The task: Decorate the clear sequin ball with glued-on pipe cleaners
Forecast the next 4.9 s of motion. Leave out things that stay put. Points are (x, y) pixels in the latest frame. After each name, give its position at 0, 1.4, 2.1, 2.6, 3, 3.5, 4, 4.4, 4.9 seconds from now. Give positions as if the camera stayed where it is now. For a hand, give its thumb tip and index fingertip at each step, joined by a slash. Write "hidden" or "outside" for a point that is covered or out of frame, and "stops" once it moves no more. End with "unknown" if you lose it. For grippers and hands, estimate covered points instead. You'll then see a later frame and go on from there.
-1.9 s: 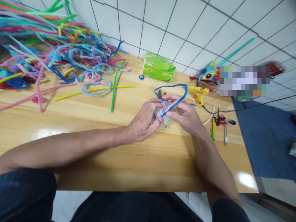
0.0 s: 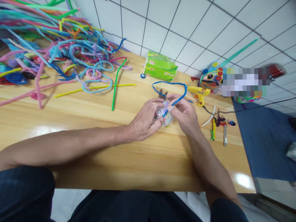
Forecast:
long dark blue pipe cleaner: (185, 86) (183, 88) (181, 89) (180, 90) (179, 90) (177, 90) (175, 90) (178, 90) (175, 91)
left hand: (162, 120)/(167, 108) (163, 119)/(167, 100) (163, 119)/(164, 100) (163, 121)/(164, 101) (163, 119)/(163, 102) (163, 122)/(166, 103) (164, 123)/(165, 103) (163, 124)/(168, 102) (163, 126)/(173, 104)
right hand: (167, 108)/(167, 106) (165, 110)/(166, 106) (166, 110)/(168, 107) (165, 111)/(167, 107) (166, 109)/(168, 106) (166, 112)/(169, 108) (165, 113)/(166, 109) (166, 109)/(169, 105) (167, 105)/(168, 99)

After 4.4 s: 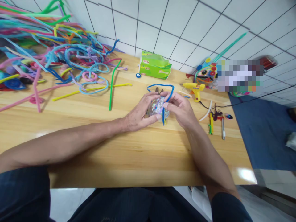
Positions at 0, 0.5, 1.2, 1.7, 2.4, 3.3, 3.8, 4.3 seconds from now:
long dark blue pipe cleaner: (172, 86) (169, 87) (165, 89) (165, 88) stops
yellow hot glue gun: (195, 88) (195, 88) (195, 88) (195, 88) (215, 112) (186, 125) stops
left hand: (160, 120)/(163, 98) (160, 123)/(168, 99) (159, 120)/(165, 98) (161, 119)/(164, 97) (162, 123)/(165, 96) (161, 126)/(165, 95) unknown
right hand: (162, 106)/(164, 101) (162, 102)/(163, 96) (165, 96)/(164, 95) (194, 92)/(201, 91) (198, 114)/(199, 113) (179, 125)/(179, 121) stops

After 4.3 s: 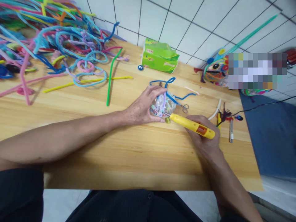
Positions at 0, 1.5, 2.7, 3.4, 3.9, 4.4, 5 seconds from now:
clear sequin ball: (162, 106) (163, 106) (162, 105) (164, 92) (163, 88) stops
long dark blue pipe cleaner: (168, 83) (167, 83) (168, 83) (170, 70) (167, 65) stops
yellow hot glue gun: (192, 126) (192, 125) (192, 123) (201, 106) (196, 100) (197, 96) (193, 96)
left hand: (164, 124)/(169, 91) (164, 124)/(169, 91) (164, 121)/(169, 90) (166, 108)/(169, 77) (165, 101)/(169, 71) stops
right hand: (185, 125)/(184, 122) (186, 125)/(186, 123) (183, 123)/(184, 121) (186, 107)/(188, 106) (185, 102)/(185, 99) (183, 99)/(191, 94) (186, 99)/(190, 93)

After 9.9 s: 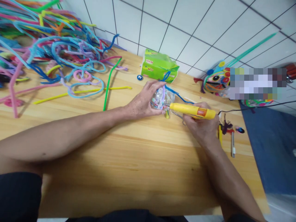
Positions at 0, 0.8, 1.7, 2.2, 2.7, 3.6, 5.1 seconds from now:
long dark blue pipe cleaner: (166, 77) (166, 77) (166, 77) (167, 78) (167, 77) (169, 88) (192, 69)
yellow hot glue gun: (192, 110) (193, 110) (193, 110) hidden hidden hidden (200, 94)

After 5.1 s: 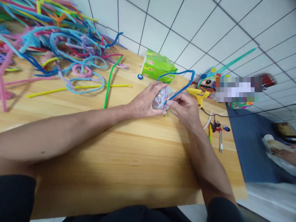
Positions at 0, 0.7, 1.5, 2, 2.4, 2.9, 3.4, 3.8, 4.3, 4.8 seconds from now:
long dark blue pipe cleaner: (192, 72) (187, 73) (188, 70) (191, 72) (191, 71) (187, 68) (186, 69) (183, 68) stops

